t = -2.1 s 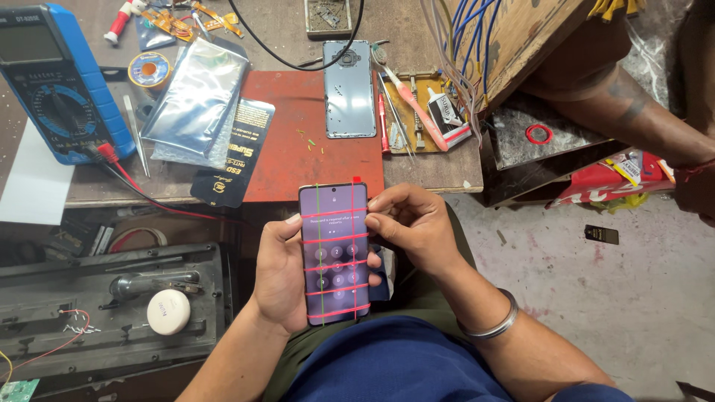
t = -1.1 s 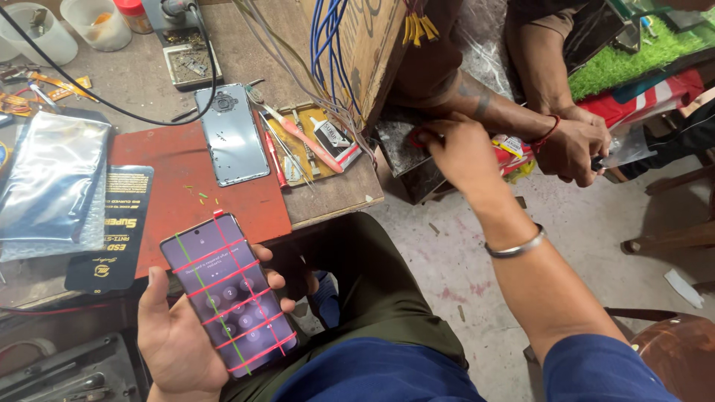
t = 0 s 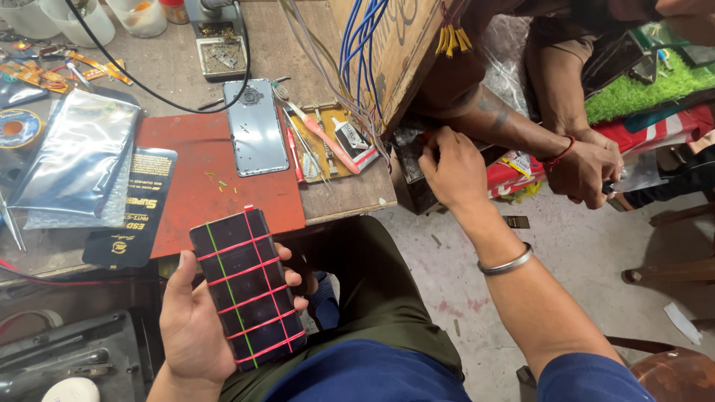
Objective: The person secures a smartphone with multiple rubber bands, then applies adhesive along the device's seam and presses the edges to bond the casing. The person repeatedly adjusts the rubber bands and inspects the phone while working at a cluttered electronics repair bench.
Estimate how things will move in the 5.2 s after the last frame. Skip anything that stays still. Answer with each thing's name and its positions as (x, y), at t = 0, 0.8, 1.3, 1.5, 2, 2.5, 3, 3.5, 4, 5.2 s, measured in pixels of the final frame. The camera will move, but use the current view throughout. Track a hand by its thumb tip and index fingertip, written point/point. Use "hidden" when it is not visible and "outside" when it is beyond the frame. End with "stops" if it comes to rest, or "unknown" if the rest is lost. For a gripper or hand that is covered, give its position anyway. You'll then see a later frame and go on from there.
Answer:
smartphone wrapped in rubber bands: (247, 289) (269, 285) (277, 281) (277, 278) (287, 268) (264, 249) (239, 231) (234, 232) (222, 245) (176, 275)
red rubber band: (421, 141) (416, 160) (312, 223) (309, 226) (320, 202) (337, 198) (329, 216) (319, 238) (336, 234) (347, 251)
left hand: (185, 251)/(268, 237) (215, 248)/(289, 225) (227, 239)/(308, 227) (223, 234)/(303, 229) (236, 224)/(312, 219) (199, 212)/(266, 194) (182, 199)/(220, 190) (216, 201)/(230, 203) (216, 231)/(202, 220) (223, 281)/(115, 239)
right hand: (427, 150)/(433, 145) (427, 154)/(431, 155) (329, 224)/(338, 206) (319, 226)/(326, 211) (326, 326)/(274, 400) (339, 312)/(294, 373) (338, 254)/(333, 244) (295, 274)/(310, 254) (308, 279)/(329, 260) (316, 293)/(336, 284)

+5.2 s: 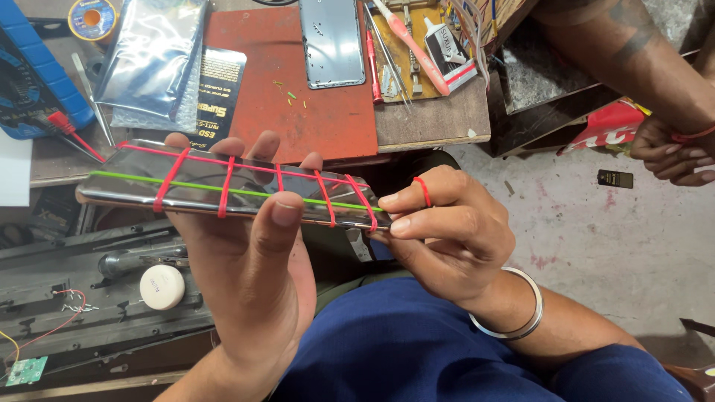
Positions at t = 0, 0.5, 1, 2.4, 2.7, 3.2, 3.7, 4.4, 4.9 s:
smartphone wrapped in rubber bands: (240, 190) (236, 189) (236, 187) (234, 229) (232, 230) (231, 235) (212, 249) (257, 199) (214, 171)
red rubber band: (423, 191) (418, 190) (416, 189) (464, 227) (464, 226) (468, 225) (452, 210) (448, 201) (421, 194)
left hand: (285, 204)/(186, 146) (289, 202)/(183, 148) (289, 199)/(187, 148) (277, 279)/(176, 159) (275, 281)/(172, 154) (273, 307)/(152, 160) (279, 315)/(139, 187) (249, 221)/(217, 148) (197, 215)/(190, 122)
right hand: (379, 228)/(402, 224) (375, 231)/(396, 216) (372, 234)/(395, 216) (408, 311)/(445, 280) (402, 309)/(441, 280) (397, 297)/(440, 286) (402, 285)/(432, 257) (384, 272)/(421, 246) (436, 194)/(424, 167)

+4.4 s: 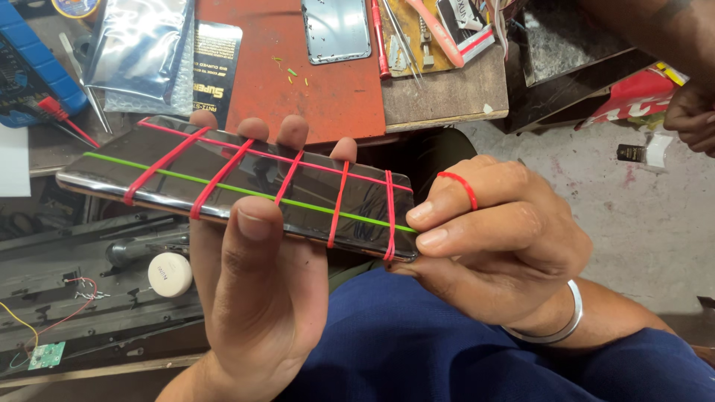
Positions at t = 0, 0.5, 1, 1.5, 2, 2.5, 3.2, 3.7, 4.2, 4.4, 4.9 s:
smartphone wrapped in rubber bands: (257, 186) (212, 157) (267, 146) (269, 160) (270, 165) (284, 151) (301, 153) (300, 165) (273, 155) (270, 142) (355, 194)
red rubber band: (464, 186) (431, 176) (374, 120) (334, 81) stops
black and white adhesive tube: (465, 25) (465, 25) (465, 25) (465, 25) (448, 9) outside outside outside (468, 122) (421, 197) (457, 134)
pink toothbrush: (428, 18) (428, 18) (428, 18) (428, 18) (428, 18) (428, 18) outside outside (404, 1) stops
left hand: (249, 211)/(213, 132) (195, 205)/(185, 105) (193, 164)/(270, 96) (200, 173)/(274, 110) (207, 176)/(276, 118) (226, 151)/(275, 95) (247, 156)/(288, 115) (236, 169)/(281, 117) (293, 153)/(291, 105) (294, 152)/(288, 97) (227, 222)/(312, 189)
right hand: (393, 261)/(433, 234) (448, 175)/(435, 148) (408, 163)/(397, 150) (338, 98)/(339, 87) (449, 18)/outside (409, 12)/outside outside (408, 14)/outside (490, 72)/(450, 60) (402, 156)/(402, 145) (396, 154)/(405, 104)

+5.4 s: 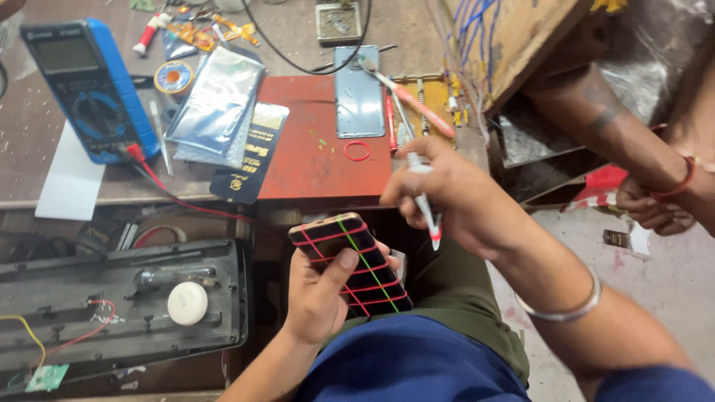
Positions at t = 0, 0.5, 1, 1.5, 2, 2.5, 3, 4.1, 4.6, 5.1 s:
smartphone wrapped in rubber bands: (352, 266) (357, 280) (358, 290) (357, 287) stops
black and white adhesive tube: (426, 203) (456, 226) (484, 266) (467, 268) (465, 267) (467, 264) (467, 263) (467, 267) (467, 268) (477, 264)
left hand: (351, 253)/(369, 236) (337, 267)/(362, 261) (345, 296)/(377, 277) (338, 286)/(363, 270) (341, 282)/(363, 266) (344, 281)/(365, 267) (346, 280)/(369, 262) (344, 282)/(365, 269) (345, 284)/(366, 268) (339, 280)/(361, 262)
right hand: (410, 196)/(399, 166) (463, 239)/(455, 195) (494, 282)/(504, 253) (478, 286)/(482, 259) (471, 281)/(489, 257) (473, 273)/(494, 252) (476, 274)/(499, 250) (475, 278)/(496, 254) (471, 279)/(493, 255) (483, 266)/(499, 250)

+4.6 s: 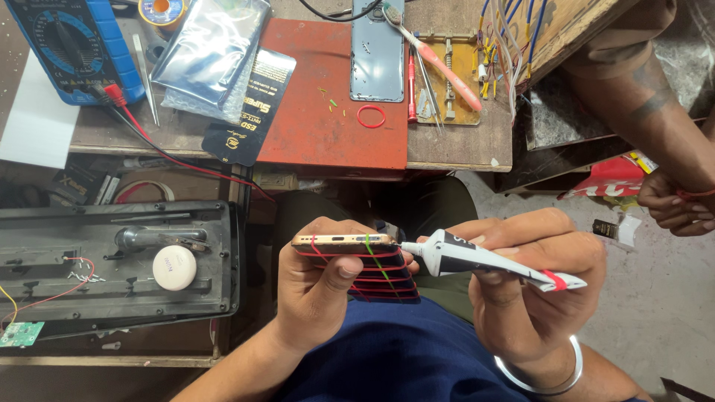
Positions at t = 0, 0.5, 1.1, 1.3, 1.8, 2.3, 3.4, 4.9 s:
smartphone wrapped in rubber bands: (360, 266) (358, 263) (356, 254) (353, 247) (355, 244) (357, 247) (356, 249) hidden
black and white adhesive tube: (489, 260) (500, 256) (385, 130) (315, 126) (332, 124) stops
left hand: (349, 264)/(371, 247) (342, 259)/(365, 240) (323, 219)/(359, 206) (318, 210)/(353, 199) (324, 204)/(351, 199) (333, 211)/(352, 197) (345, 217)/(360, 210) unknown
right hand: (490, 272)/(515, 248) (503, 258)/(521, 242) (389, 151)/(396, 137) (319, 148)/(318, 129) (381, 215)/(385, 163) (374, 226)/(379, 185) (381, 230)/(388, 192) unknown

